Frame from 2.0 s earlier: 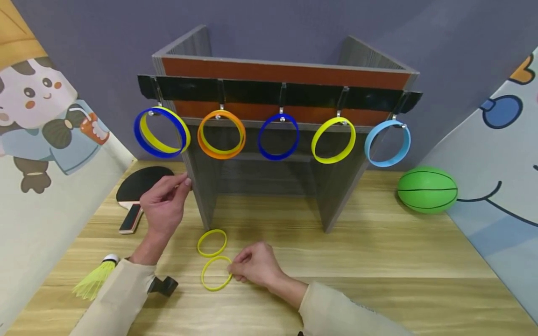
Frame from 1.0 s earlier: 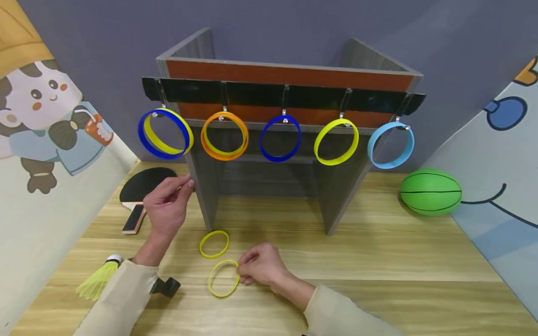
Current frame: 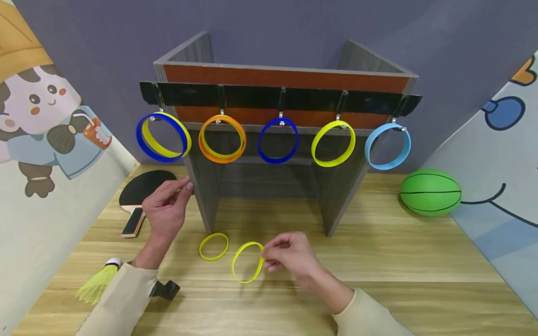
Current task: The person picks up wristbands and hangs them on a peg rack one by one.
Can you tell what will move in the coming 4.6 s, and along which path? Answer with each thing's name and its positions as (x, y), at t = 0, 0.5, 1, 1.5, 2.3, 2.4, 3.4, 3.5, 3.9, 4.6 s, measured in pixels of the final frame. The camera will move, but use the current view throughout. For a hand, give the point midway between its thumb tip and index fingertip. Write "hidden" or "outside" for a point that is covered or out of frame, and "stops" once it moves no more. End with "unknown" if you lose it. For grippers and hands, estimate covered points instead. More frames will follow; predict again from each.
yellow silicone wristband: (248, 262) (258, 233) (266, 218) (272, 197) (284, 161) (285, 156) (279, 139) stops
right hand: (264, 256) (277, 231) (284, 220) (291, 201) (305, 164) (305, 159) (303, 143) (303, 143) (299, 150) (281, 174)

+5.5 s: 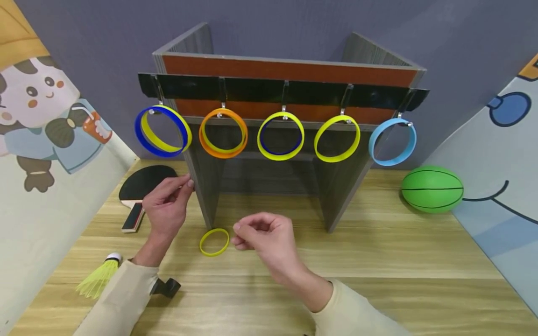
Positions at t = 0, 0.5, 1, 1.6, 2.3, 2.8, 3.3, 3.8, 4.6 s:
yellow silicone wristband: (214, 242) (214, 242) (214, 242) (214, 242) (214, 242) (215, 247) (220, 248) (234, 249) (259, 236)
right hand: (236, 229) (234, 238) (226, 243) (224, 246) (227, 244) (229, 246) (235, 245) (249, 244) (277, 233)

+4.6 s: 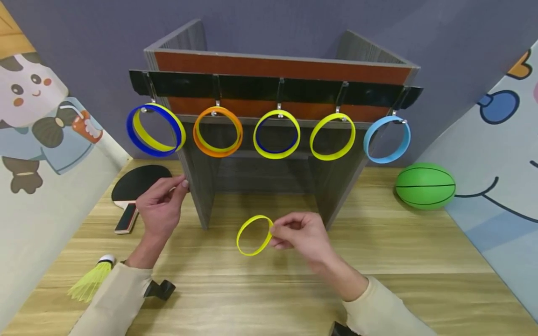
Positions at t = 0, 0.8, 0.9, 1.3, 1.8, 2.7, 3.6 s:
yellow silicone wristband: (255, 235) (289, 200) (292, 195) (309, 172) (329, 147) (337, 136) (339, 138)
right hand: (273, 232) (312, 200) (315, 196) (334, 173) (352, 149) (362, 140) (354, 152)

